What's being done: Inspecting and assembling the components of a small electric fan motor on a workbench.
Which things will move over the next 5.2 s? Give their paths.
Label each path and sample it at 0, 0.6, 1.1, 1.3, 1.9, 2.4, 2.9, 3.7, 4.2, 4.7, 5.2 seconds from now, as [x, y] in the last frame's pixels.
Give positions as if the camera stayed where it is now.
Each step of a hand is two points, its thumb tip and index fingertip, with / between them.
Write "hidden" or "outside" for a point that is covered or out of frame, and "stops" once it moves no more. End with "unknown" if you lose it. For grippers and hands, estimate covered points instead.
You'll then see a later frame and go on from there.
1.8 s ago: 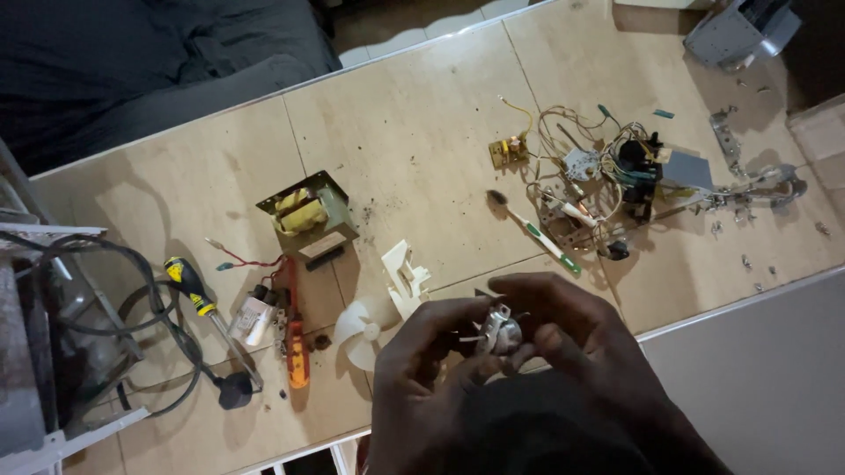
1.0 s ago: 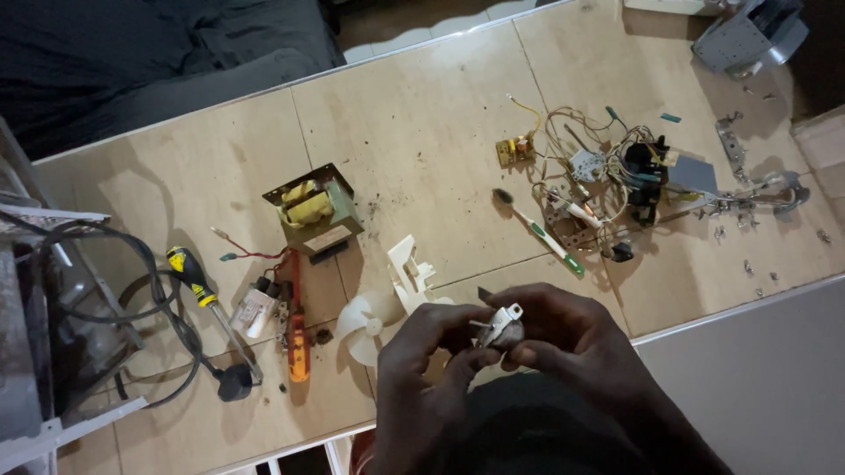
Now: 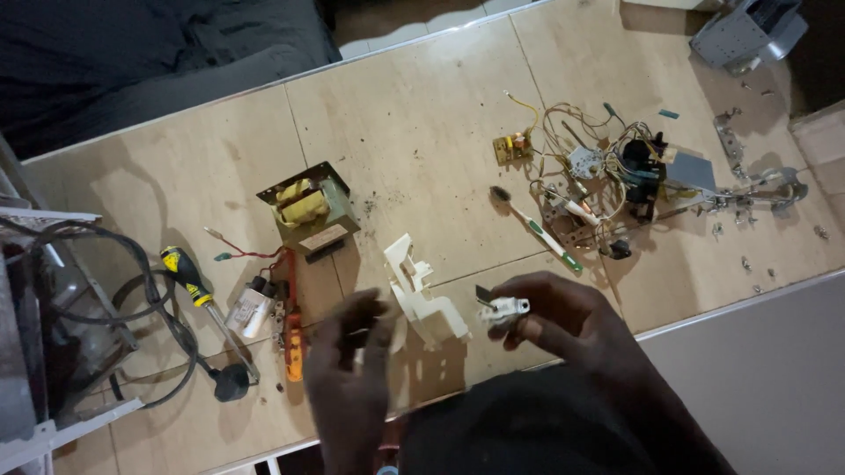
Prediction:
small metal motor rotor with shaft and bracket: [503, 313] [508, 291] [536, 275] [585, 254] [525, 287] [461, 303] [458, 302] [467, 307] [462, 312] stops
cream plastic fan housing: [422, 296] [424, 293] [449, 274] [461, 291] [455, 308] [450, 316] [449, 316] [459, 310] stops
left hand: [389, 325]/[380, 299] [434, 288]/[433, 282] [460, 330]/[445, 281] [464, 339]/[478, 288] [412, 341]/[403, 319] [441, 338]/[421, 304] [438, 327]/[434, 298] [440, 326]/[442, 312] [448, 339]/[444, 323] [457, 337]/[436, 319] [456, 337]/[434, 312]
right hand: [518, 322]/[495, 295] [517, 305]/[507, 274] [540, 295]/[541, 263] [584, 275]/[588, 246] [534, 304]/[529, 279] [472, 311]/[459, 296] [477, 308]/[449, 289] [491, 314]/[484, 300] [488, 309]/[479, 293] [488, 311]/[477, 297] [480, 307]/[470, 293]

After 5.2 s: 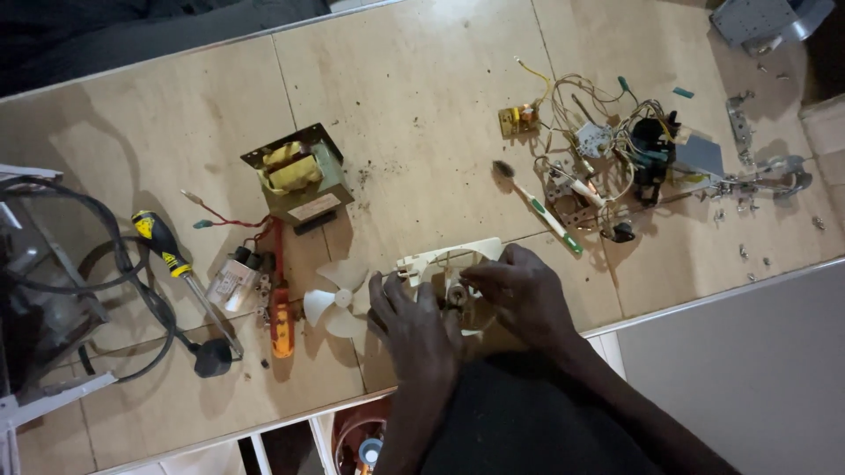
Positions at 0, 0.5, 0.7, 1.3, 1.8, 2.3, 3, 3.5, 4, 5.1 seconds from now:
left hand: [449, 314]/[427, 288] [453, 313]/[432, 306] [452, 314]/[434, 307] [441, 312]/[435, 308] [435, 310]/[432, 307] [445, 312]/[435, 287] [442, 294]/[436, 282] [443, 292]/[436, 282] [441, 296]/[434, 285] [440, 312]/[430, 289]
right hand: [477, 285]/[467, 269] [476, 301]/[470, 274] [472, 299]/[466, 278] [473, 294]/[466, 274] [472, 295]/[465, 275] [463, 302]/[474, 276] [468, 301]/[472, 276] [471, 300]/[472, 276] stops

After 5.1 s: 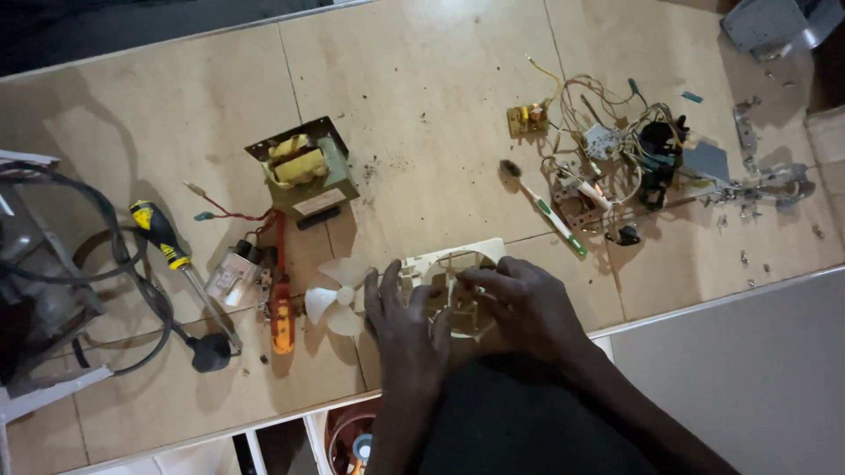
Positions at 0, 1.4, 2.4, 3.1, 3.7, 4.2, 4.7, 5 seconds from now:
small metal motor rotor with shaft and bracket: [463, 284] [505, 287] [600, 283] [616, 274] [607, 274] [537, 291] [521, 293] [518, 297]
cream plastic fan housing: [457, 286] [465, 286] [464, 282] [475, 298] [475, 287] [490, 287] [478, 285] [481, 288]
left hand: [443, 310]/[434, 287] [499, 316]/[497, 264] [513, 326]/[461, 255] [432, 300]/[473, 302] [443, 300]/[441, 263] [472, 302]/[493, 263] [472, 311]/[477, 272] [476, 310]/[487, 269]
right hand: [477, 296]/[462, 272] [511, 296]/[504, 284] [592, 296]/[588, 262] [607, 300]/[617, 253] [605, 305]/[620, 260] [551, 315]/[551, 275] [533, 316]/[536, 272] [527, 321]/[528, 268]

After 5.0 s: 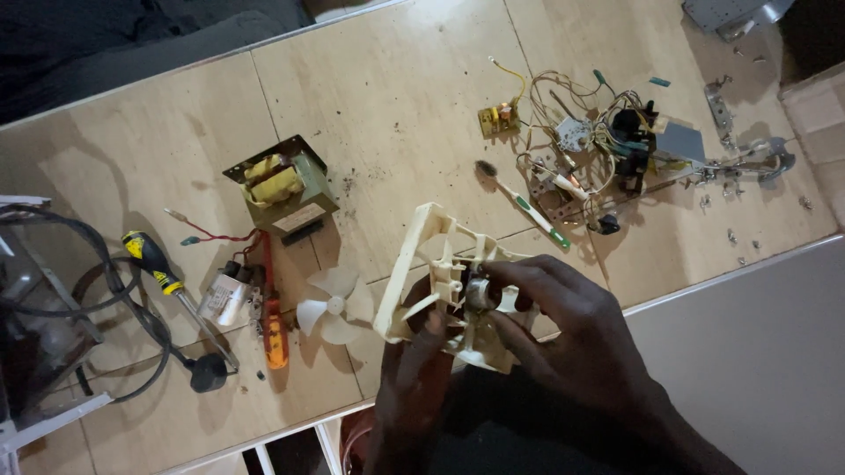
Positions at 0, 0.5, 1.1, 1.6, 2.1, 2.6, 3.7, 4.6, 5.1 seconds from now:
small metal motor rotor with shaft and bracket: [478, 293] [481, 299] [510, 296] [518, 302] [499, 304] [502, 291] [539, 296] [595, 286] [577, 282]
left hand: [440, 310]/[453, 269] [450, 312]/[464, 275] [441, 324]/[442, 289] [431, 313]/[434, 278] [416, 305]/[417, 265] [408, 301]/[419, 271] [406, 295]/[425, 276] [392, 303]/[402, 299] [348, 334]/[315, 285]
right hand: [490, 316]/[485, 264] [486, 314]/[478, 284] [525, 313]/[503, 282] [522, 334]/[503, 291] [505, 340]/[506, 294] [517, 316]/[509, 273] [548, 330]/[526, 259] [584, 314]/[583, 271] [568, 301]/[567, 263]

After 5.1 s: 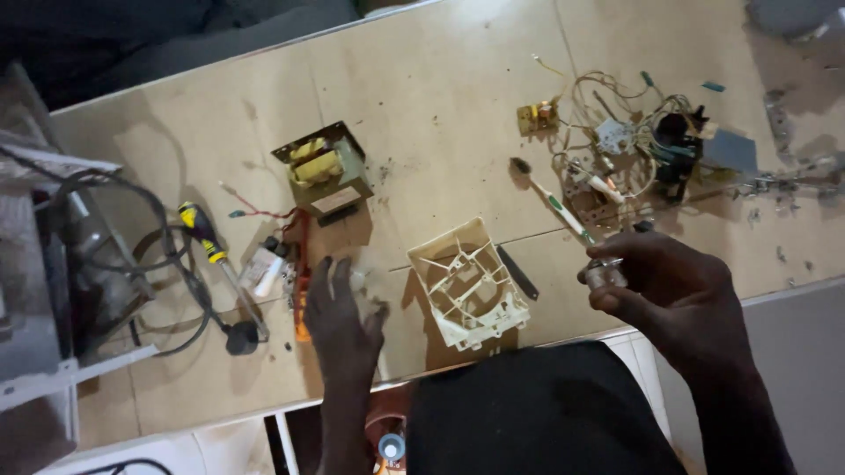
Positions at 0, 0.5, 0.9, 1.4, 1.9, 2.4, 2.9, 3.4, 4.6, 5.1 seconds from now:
small metal motor rotor with shaft and bracket: [603, 276] [577, 275] [522, 301] [515, 293] [546, 297] hidden hidden hidden [495, 281] [496, 282]
cream plastic fan housing: [467, 284] [467, 284] [467, 284] [467, 284] [467, 284] [464, 281] [445, 288] [457, 274] [469, 278] [468, 278]
white plastic fan blade: [357, 281] [441, 284] [471, 280] [468, 277] [366, 295] [381, 295] [436, 276] [451, 268] [461, 266] [459, 267]
left hand: [372, 313]/[345, 261] [429, 291]/[424, 298] [462, 290]/[459, 275] [459, 290]/[458, 272] [359, 303]/[345, 290] [362, 305]/[358, 290] [396, 287]/[411, 275] [439, 290]/[457, 256] [457, 289]/[454, 264] [459, 287]/[458, 264]
right hand: [592, 294]/[595, 256] [570, 295]/[567, 249] [520, 316]/[508, 282] [517, 309]/[507, 277] [530, 318]/[528, 287] [505, 351]/[488, 290] [508, 333]/[491, 323] [509, 342]/[497, 320] [498, 305]/[503, 270] [496, 303]/[505, 282]

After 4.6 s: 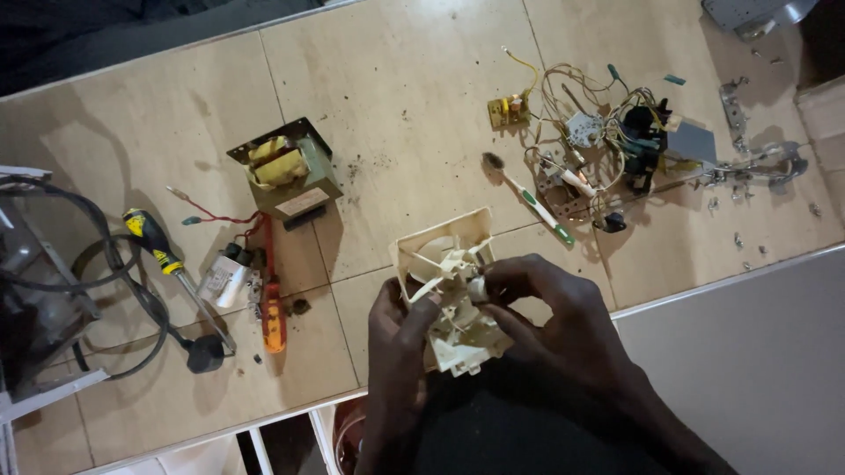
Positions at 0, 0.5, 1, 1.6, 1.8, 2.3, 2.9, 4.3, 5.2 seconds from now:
small metal motor rotor with shaft and bracket: [477, 288] [478, 288] [481, 288] [504, 287] [499, 288] [495, 291] [496, 293] [498, 287] [491, 278]
cream plastic fan housing: [450, 286] [449, 286] [452, 285] [472, 275] [468, 273] [465, 273] [425, 291] [425, 275] [446, 284]
white plastic fan blade: [441, 274] [441, 275] [440, 275] hidden hidden hidden [414, 279] [422, 272] [441, 277]
left hand: [438, 297]/[433, 269] [440, 295]/[437, 270] [447, 298]/[441, 276] [487, 311]/[451, 275] [485, 308]/[449, 277] [482, 312]/[445, 277] [410, 299]/[405, 280] [413, 285]/[386, 267] [444, 290]/[435, 270]
right hand: [480, 312]/[484, 276] [478, 310]/[487, 289] [481, 307]/[482, 278] [501, 311]/[514, 282] [499, 311]/[511, 281] [490, 298]/[500, 300] [506, 299]/[482, 255] [499, 303]/[476, 276] [489, 289]/[482, 252]

